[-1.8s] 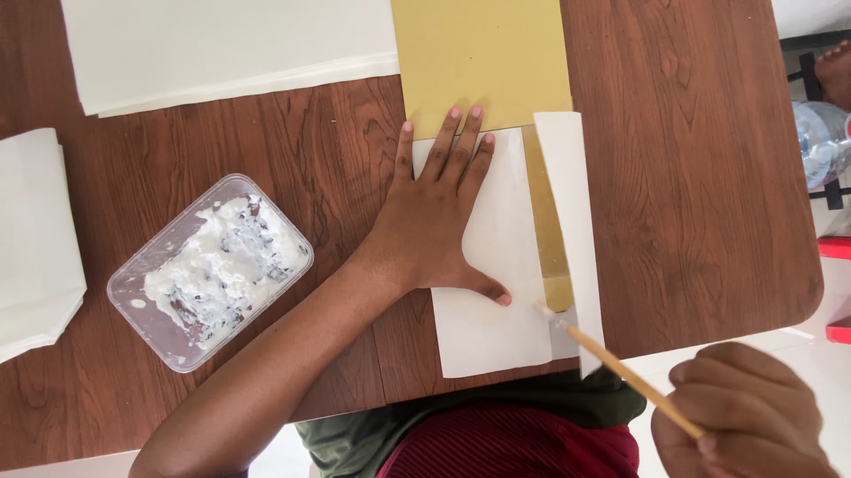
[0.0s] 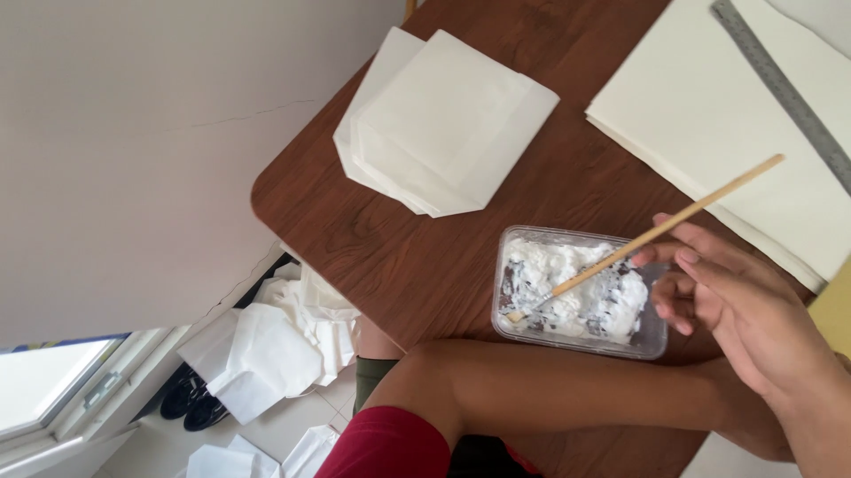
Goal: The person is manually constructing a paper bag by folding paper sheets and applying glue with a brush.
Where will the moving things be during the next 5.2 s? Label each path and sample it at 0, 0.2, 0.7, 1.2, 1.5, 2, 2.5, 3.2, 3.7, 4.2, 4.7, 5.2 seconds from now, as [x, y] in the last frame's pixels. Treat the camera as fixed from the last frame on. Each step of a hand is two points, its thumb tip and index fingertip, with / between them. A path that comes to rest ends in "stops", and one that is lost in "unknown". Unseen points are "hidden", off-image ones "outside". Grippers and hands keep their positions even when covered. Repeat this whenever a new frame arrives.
white paper sheet folded into a bag: [738, 462] [736, 477] outside outside outside outside [783, 474] [788, 474] [788, 474] [788, 473] [794, 477] outside
left hand: outside/[831, 365] [823, 407]/[777, 379] [808, 453]/[834, 389] outside outside outside outside/[830, 461] outside/[835, 431] outside/[835, 430] outside/[835, 431] outside/[835, 431] outside
right hand: [684, 253]/[646, 228] [777, 282]/[716, 239] outside outside outside outside outside outside outside outside outside outside

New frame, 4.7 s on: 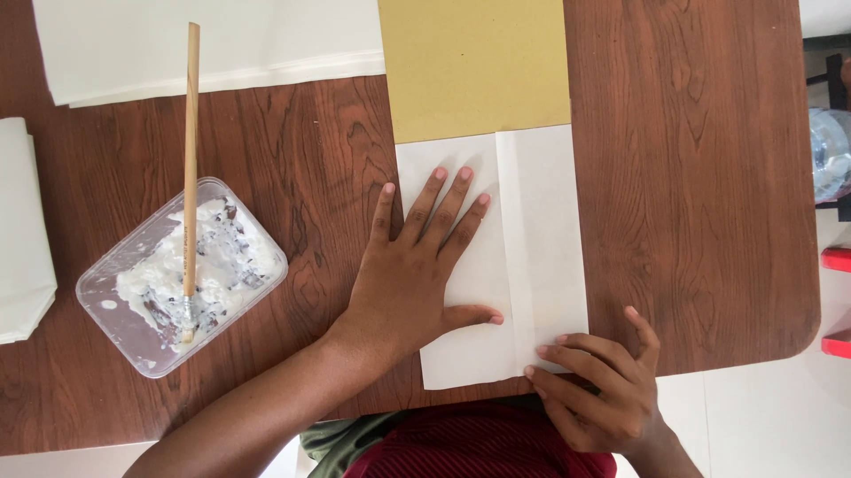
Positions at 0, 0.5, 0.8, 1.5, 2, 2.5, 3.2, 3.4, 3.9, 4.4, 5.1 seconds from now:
white paper sheet folded into a bag: [495, 256] [495, 260] [493, 266] [491, 264] [490, 266] [491, 266] [487, 268] [487, 268] [488, 269] [491, 276] [498, 278]
left hand: [506, 321]/[486, 195] [491, 263]/[483, 188] [477, 239]/[479, 167] [475, 238]/[489, 159] [469, 211]/[490, 145] [471, 204]/[487, 143] [468, 206]/[485, 142] [466, 206]/[483, 144] [466, 207]/[484, 146] [468, 208]/[485, 149] [468, 210]/[480, 158]
right hand: [545, 373]/[530, 376] [557, 395]/[543, 380] [585, 309]/[574, 256] [538, 228]/[516, 169] [507, 232]/[506, 157] [503, 266]/[502, 182] [502, 387]/[499, 308] [506, 414]/[502, 343] [513, 459]/[509, 396] [514, 408]/[520, 334] [524, 462]/[522, 401]

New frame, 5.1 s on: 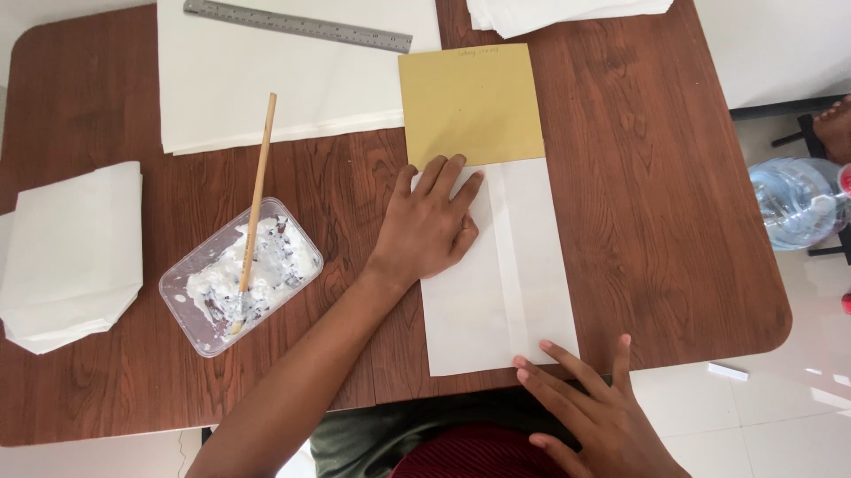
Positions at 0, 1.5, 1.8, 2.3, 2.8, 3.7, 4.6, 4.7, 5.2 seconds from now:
white paper sheet folded into a bag: [493, 266] [492, 292] [490, 299] [484, 288] [480, 274] [478, 261] [482, 259] stops
yellow cardboard template: [471, 105] [471, 105] [467, 133] [462, 130] [456, 123] [452, 117] [460, 110] stops
left hand: [467, 215]/[475, 175] [459, 352]/[488, 316] [456, 350]/[494, 292] [514, 374]/[489, 277] [481, 282]/[483, 272] [481, 253]/[483, 249] [483, 242]/[491, 235] [487, 244]/[499, 237] [491, 237]/[494, 229]
right hand: [527, 434]/[519, 369] [548, 385]/[556, 344] [554, 365]/[547, 322] [539, 329]/[530, 277] [521, 283]/[508, 257] [503, 246]/[501, 251] [528, 254]/[517, 260] [527, 252]/[516, 260] [520, 252]/[518, 261]

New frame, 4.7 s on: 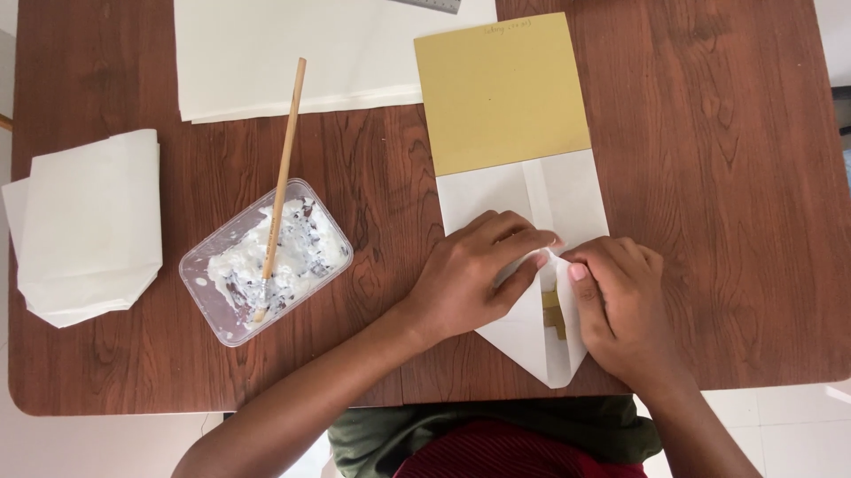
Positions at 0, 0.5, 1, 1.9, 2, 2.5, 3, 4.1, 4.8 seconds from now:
left hand: [535, 253]/[551, 248] [540, 245]/[545, 237] [534, 238]/[541, 240] [555, 257]/[557, 240] [550, 257]/[555, 242] [553, 259]/[560, 242] [552, 256]/[561, 244] [549, 234]/[547, 241] [536, 244]/[525, 251]
right hand: [579, 263]/[563, 269] [568, 261]/[564, 269] [558, 254]/[555, 267] [559, 256]/[561, 261] [559, 256]/[560, 259] [561, 256]/[562, 257] [562, 257]/[564, 257] [560, 249]/[559, 253] [564, 241]/[560, 256]

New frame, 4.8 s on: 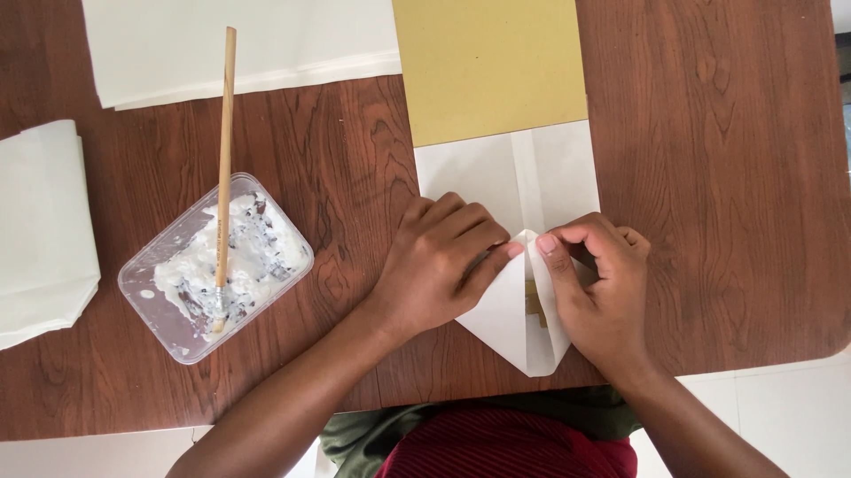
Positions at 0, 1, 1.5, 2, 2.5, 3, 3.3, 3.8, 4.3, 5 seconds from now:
left hand: [513, 239]/[501, 247] [495, 206]/[499, 207] [507, 222]/[490, 209] [514, 209]/[509, 211] [518, 208]/[509, 213] [518, 197]/[498, 205] [515, 194]/[502, 201] [513, 290]/[538, 213] [507, 270]/[529, 194] [504, 276]/[529, 203]
right hand: [545, 233]/[541, 249] [525, 211]/[529, 221] [544, 216]/[533, 214] [534, 214]/[538, 227] [531, 212]/[538, 227] [578, 265]/[568, 240] [570, 331]/[536, 298] [560, 341]/[538, 307] [557, 367]/[534, 340] [533, 336]/[525, 264]

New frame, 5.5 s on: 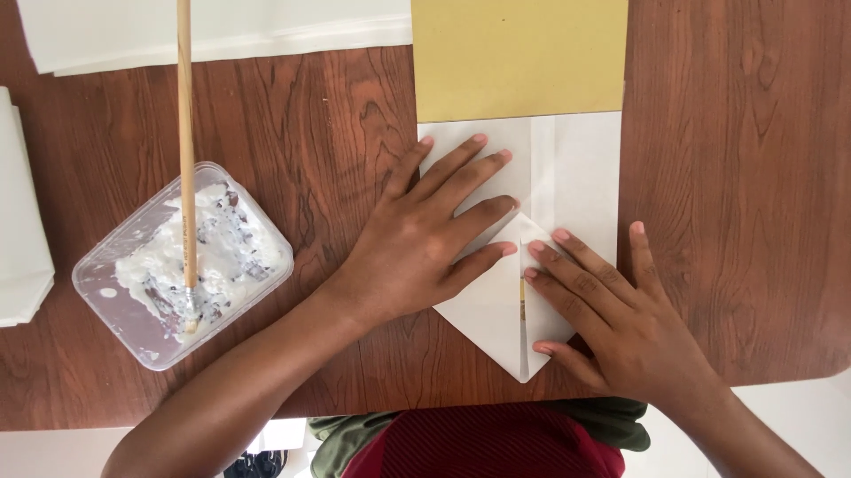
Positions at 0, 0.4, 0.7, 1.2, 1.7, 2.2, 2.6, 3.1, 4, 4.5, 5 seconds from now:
white paper sheet folded into a bag: [521, 244] [521, 251] [521, 252] [520, 259] [521, 261] [520, 259] [518, 261] [513, 265] [520, 270] [523, 273] [525, 267]
left hand: [515, 244]/[508, 203] [527, 213]/[509, 212] [522, 200]/[507, 209] [522, 206]/[511, 210] [534, 224]/[516, 228] [525, 210]/[505, 220] [524, 214]/[504, 217] [527, 216]/[510, 212] [535, 213]/[509, 216] [539, 212]/[509, 219] [514, 264]/[523, 231]
right hand: [529, 345]/[529, 272] [525, 343]/[525, 278] [526, 344]/[526, 282] [525, 348]/[523, 286] [529, 350]/[524, 291] [523, 422]/[512, 351] outside/[516, 427] [502, 469]/[477, 415] [521, 375]/[519, 291] [510, 407]/[498, 305] [511, 405]/[500, 303]

